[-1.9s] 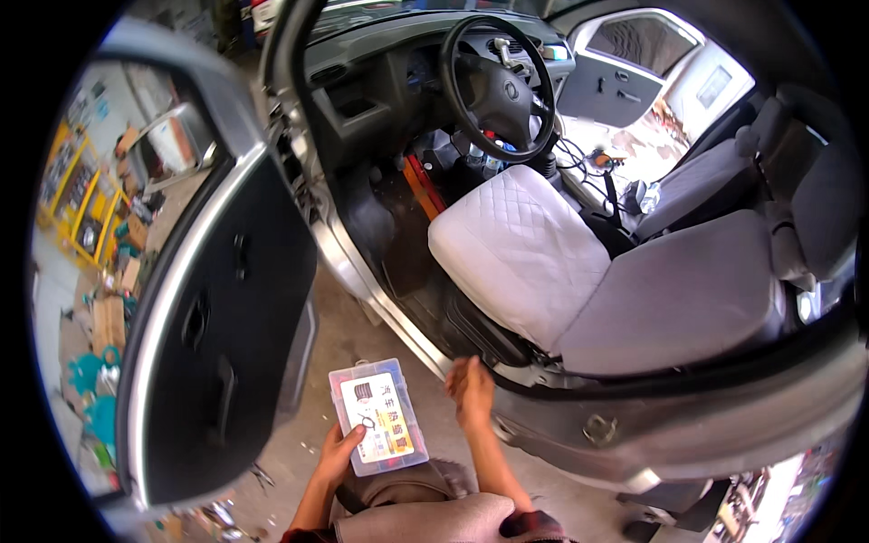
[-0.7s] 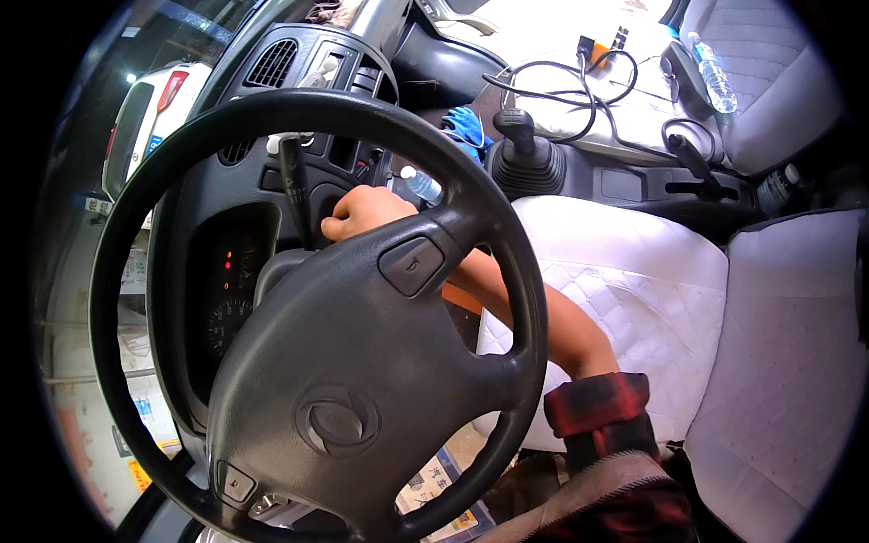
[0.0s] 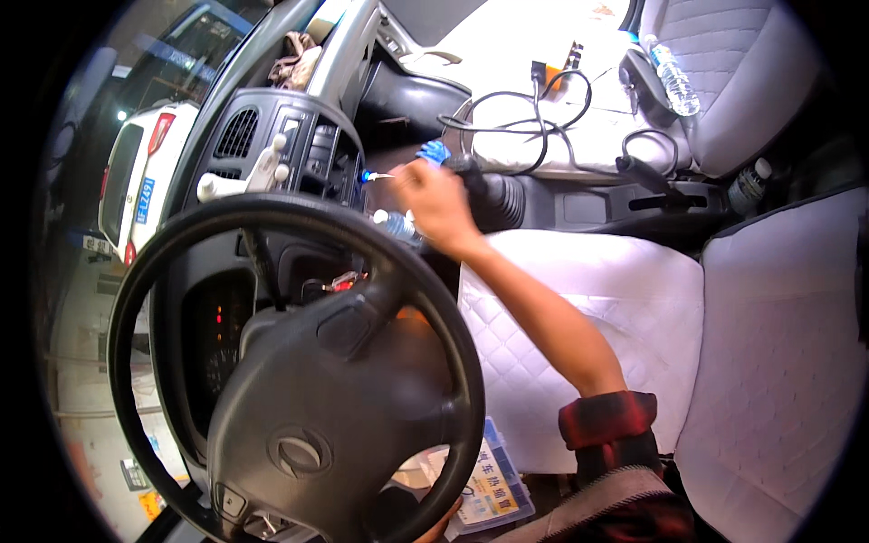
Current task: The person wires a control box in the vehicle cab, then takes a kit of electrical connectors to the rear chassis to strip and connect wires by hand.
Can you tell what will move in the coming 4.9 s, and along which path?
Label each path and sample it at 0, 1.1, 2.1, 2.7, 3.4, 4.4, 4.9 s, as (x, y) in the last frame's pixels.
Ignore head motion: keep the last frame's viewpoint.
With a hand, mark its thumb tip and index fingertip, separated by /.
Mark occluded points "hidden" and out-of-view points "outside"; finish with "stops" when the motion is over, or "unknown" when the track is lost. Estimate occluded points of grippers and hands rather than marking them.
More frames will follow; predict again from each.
clear plastic box of heat-shrink tubing: (478, 485) (517, 420) (534, 400) (522, 389) (506, 374) outside outside
left hand: (452, 503)/(447, 491) (498, 418)/(495, 408) (522, 443)/(514, 432) (532, 455)/(527, 447) (491, 386)/(481, 376) outside outside
right hand: (393, 174)/(403, 182) (594, 65)/(594, 77) (380, 175)/(389, 176) (336, 313)/(322, 308) (549, 420)/(554, 408) outside outside

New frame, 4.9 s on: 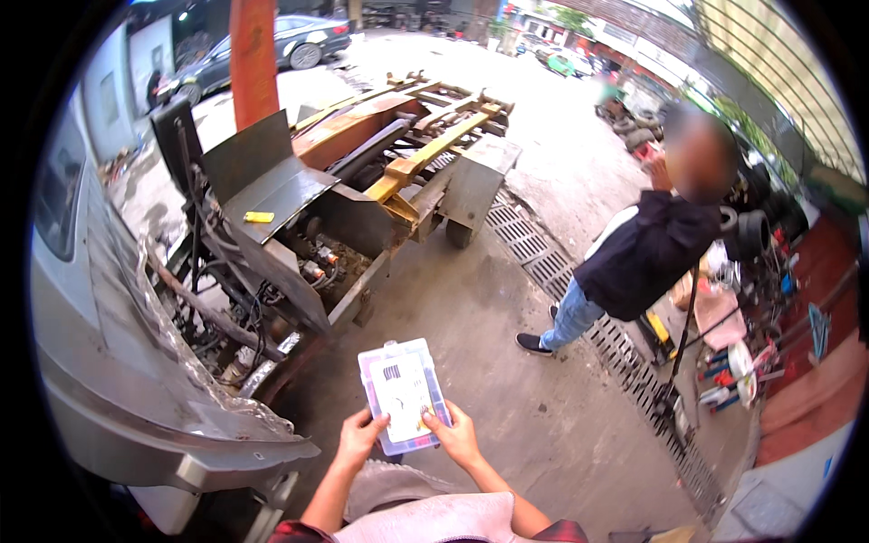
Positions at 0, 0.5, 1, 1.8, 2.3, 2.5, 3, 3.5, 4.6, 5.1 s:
clear plastic box of heat-shrink tubing: (403, 395) (395, 233) (330, 192) (306, 200) (314, 179) (305, 191) stops
left hand: (387, 416)/(388, 418) (360, 251)/(351, 250) (290, 190)/(289, 211) (294, 200)/(294, 214) (272, 154)/(271, 170) (260, 146)/(245, 155) (236, 309)/(229, 317) (256, 332)/(253, 332) (265, 311)/(267, 313) (263, 306)/(266, 310)
right hand: (425, 415)/(428, 407) (406, 243)/(418, 236) (350, 169)/(347, 178) (311, 168)/(314, 177) (347, 166)/(344, 157) (346, 185)/(338, 167) (387, 118)/(386, 115) unknown

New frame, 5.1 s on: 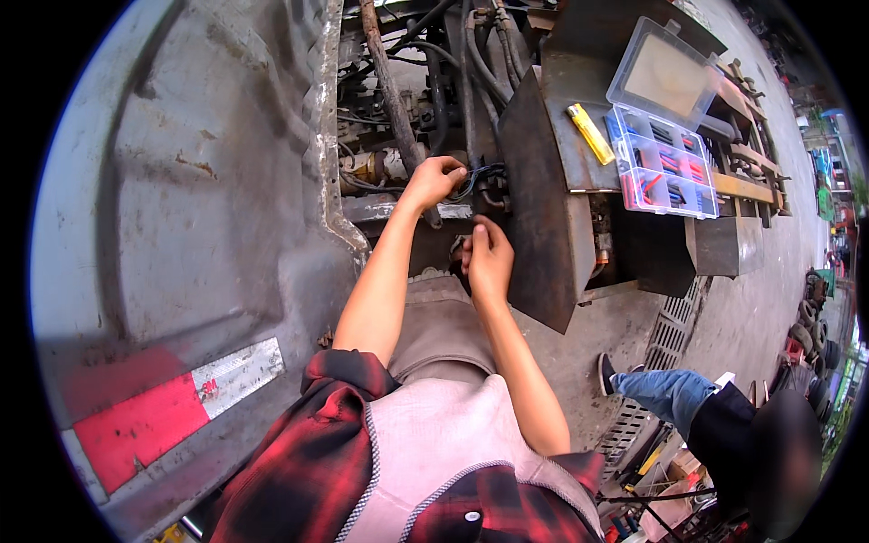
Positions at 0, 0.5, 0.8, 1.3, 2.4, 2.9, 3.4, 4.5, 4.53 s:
thin blue and black wires: (474, 176) (482, 175) (482, 176) (491, 174) stops
left hand: (464, 172)/(462, 174) (469, 182)/(465, 175) (465, 179)/(464, 170) (478, 176)/(477, 168) (483, 180)/(480, 171) (484, 173)/(481, 166) (480, 175)/(476, 168) stops
right hand: (477, 226)/(469, 220) (467, 198)/(462, 200) (474, 197)/(467, 200) (462, 197)/(461, 197) (453, 188)/(461, 183) (457, 192)/(462, 189) (455, 197)/(456, 198) stops

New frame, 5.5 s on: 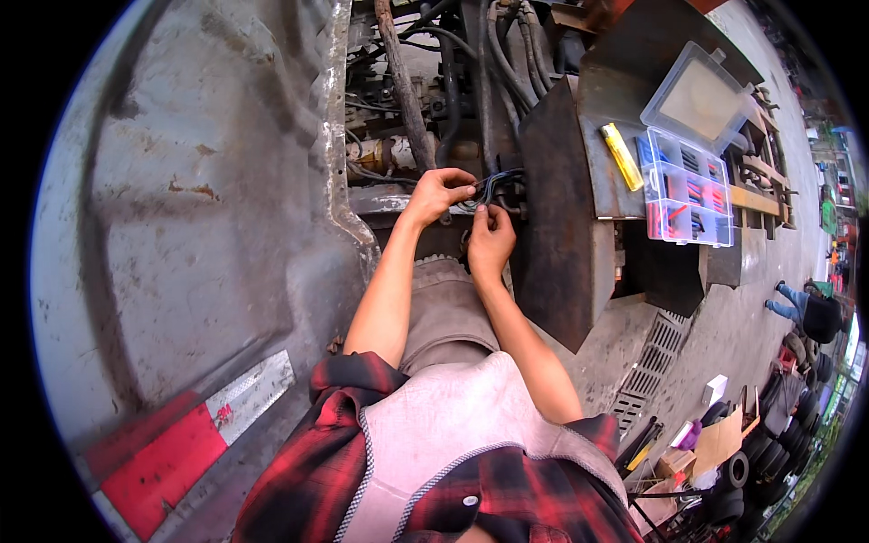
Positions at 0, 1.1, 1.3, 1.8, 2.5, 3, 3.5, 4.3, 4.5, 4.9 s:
thin blue and black wires: (493, 183) (497, 180) (498, 179) (490, 174) (475, 174) (476, 174) (477, 173) (486, 176) (489, 177) (471, 174)
left hand: (475, 191)/(475, 184) (469, 164)/(466, 173) (468, 159)/(464, 174) (467, 158)/(467, 179) (469, 172)/(470, 171) (471, 163)/(469, 173) (470, 174)/(471, 170) (472, 171)/(475, 166) (458, 171)/(462, 164) (462, 167)/(468, 165)
right hand: (482, 207)/(482, 210) (489, 211)/(492, 215) (488, 211)/(491, 213) (489, 186)/(497, 182) (480, 178)/(482, 170) (482, 176)/(485, 174) (483, 176)/(485, 174) (465, 173)/(462, 165) (423, 173)/(420, 165) (482, 178)/(484, 171)

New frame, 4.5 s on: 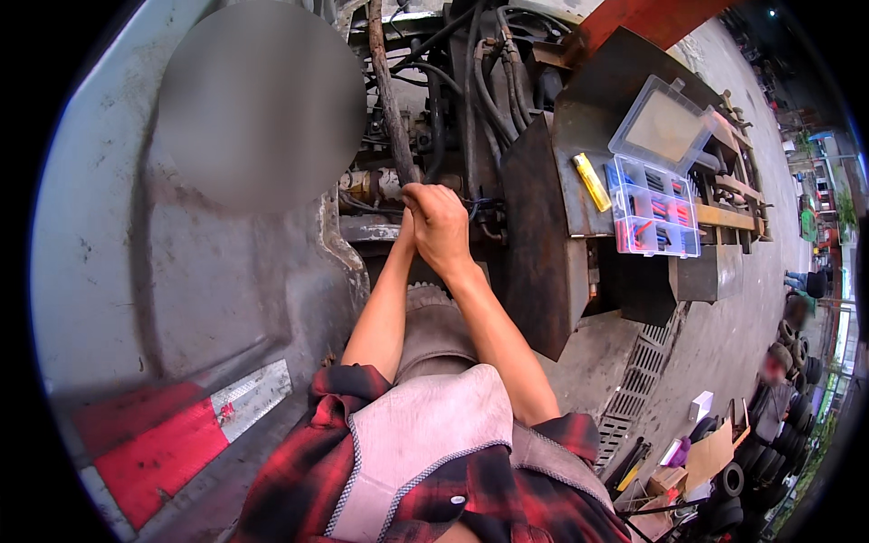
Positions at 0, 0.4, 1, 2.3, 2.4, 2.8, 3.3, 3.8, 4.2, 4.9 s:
thin blue and black wires: (474, 206) (457, 204) (476, 209) (458, 216) (461, 214) (449, 215) (456, 214) (457, 214) (459, 214) (465, 218)
black heat-shrink tube piece: hidden hidden hidden hidden hidden hidden hidden (661, 180) (669, 183) (529, 174)
left hand: (445, 202)/(449, 195) (449, 198)/(454, 196) (458, 205)/(459, 201) (439, 214)/(438, 209) (439, 215)/(435, 207) (427, 214)/(423, 205) (431, 214)/(427, 208) (434, 218)/(429, 209) (440, 218)/(439, 212) (433, 217)/(436, 211)
right hand: (416, 201)/(413, 193) (468, 207)/(470, 201) (413, 269)/(414, 263) (674, 218)/(676, 209) (694, 210)/(696, 199) (665, 194)/(666, 185) (659, 193)/(658, 182) (669, 188)/(672, 181) (677, 191)/(681, 184) (549, 176)/(543, 165)

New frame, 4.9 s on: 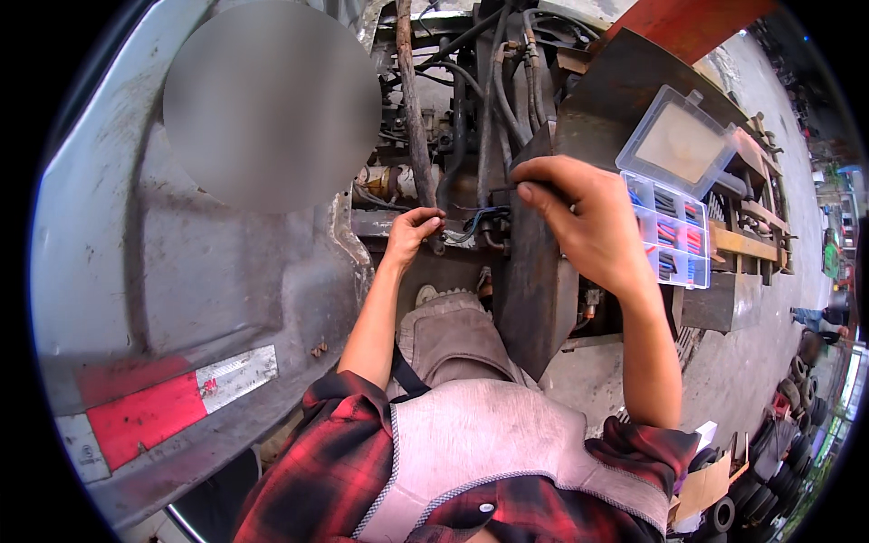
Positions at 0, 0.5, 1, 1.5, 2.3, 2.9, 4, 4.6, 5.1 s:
thin blue and black wires: (470, 223) (459, 227) (460, 225) (459, 225) (461, 225) (460, 225) (449, 225) stops
black heat-shrink tube piece: (512, 187) (442, 206) (459, 213) (456, 212) (456, 216) (454, 216) hidden hidden hidden
right hand: (533, 190)/(528, 178) (463, 207)/(463, 200) (468, 213)/(472, 211) (465, 205)/(469, 206) (465, 210)/(467, 206) (463, 209)/(468, 205) (450, 224)/(454, 223) (458, 209)/(469, 222) (450, 222)/(460, 225)

